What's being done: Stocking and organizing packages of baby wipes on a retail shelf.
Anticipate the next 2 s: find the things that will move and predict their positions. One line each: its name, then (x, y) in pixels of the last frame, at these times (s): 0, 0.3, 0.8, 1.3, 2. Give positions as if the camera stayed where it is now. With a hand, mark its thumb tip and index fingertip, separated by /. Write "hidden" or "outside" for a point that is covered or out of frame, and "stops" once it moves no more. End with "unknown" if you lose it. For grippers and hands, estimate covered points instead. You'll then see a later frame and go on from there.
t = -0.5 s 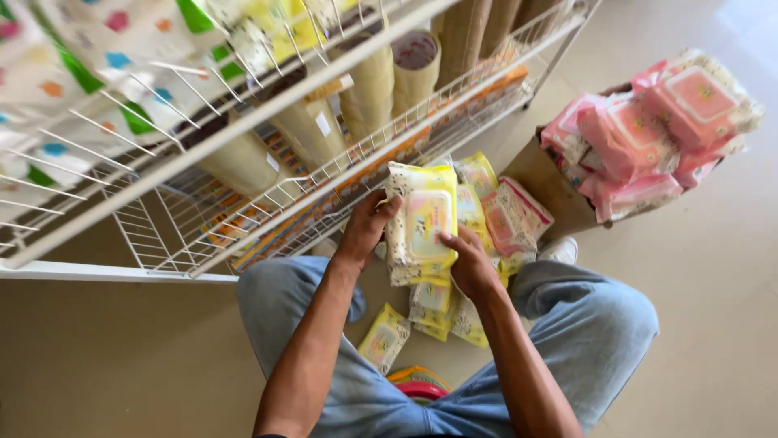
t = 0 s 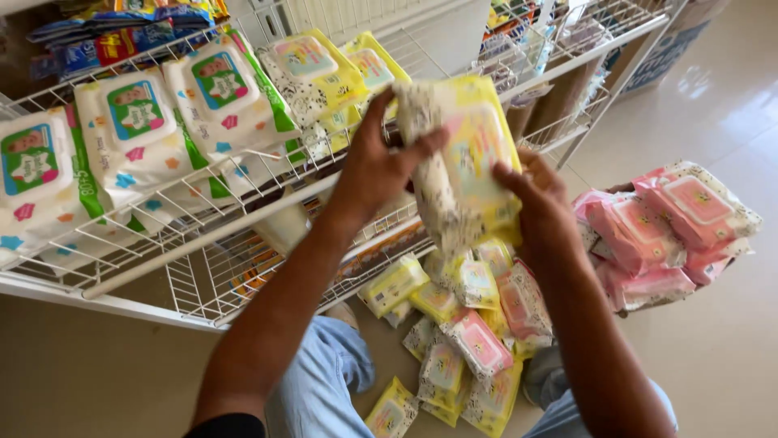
stack of yellow baby wipes packs: (459, 162) (426, 36) (383, 45) (389, 66) (388, 67)
left hand: (446, 131)/(422, 91) outside (373, 12)/(347, 22) (374, 48)/(329, 35) (385, 48)/(333, 18)
right hand: (502, 169)/(495, 162) (466, 27)/(463, 16) (407, 22)/(407, 27) (405, 40)/(400, 45) (402, 46)/(406, 54)

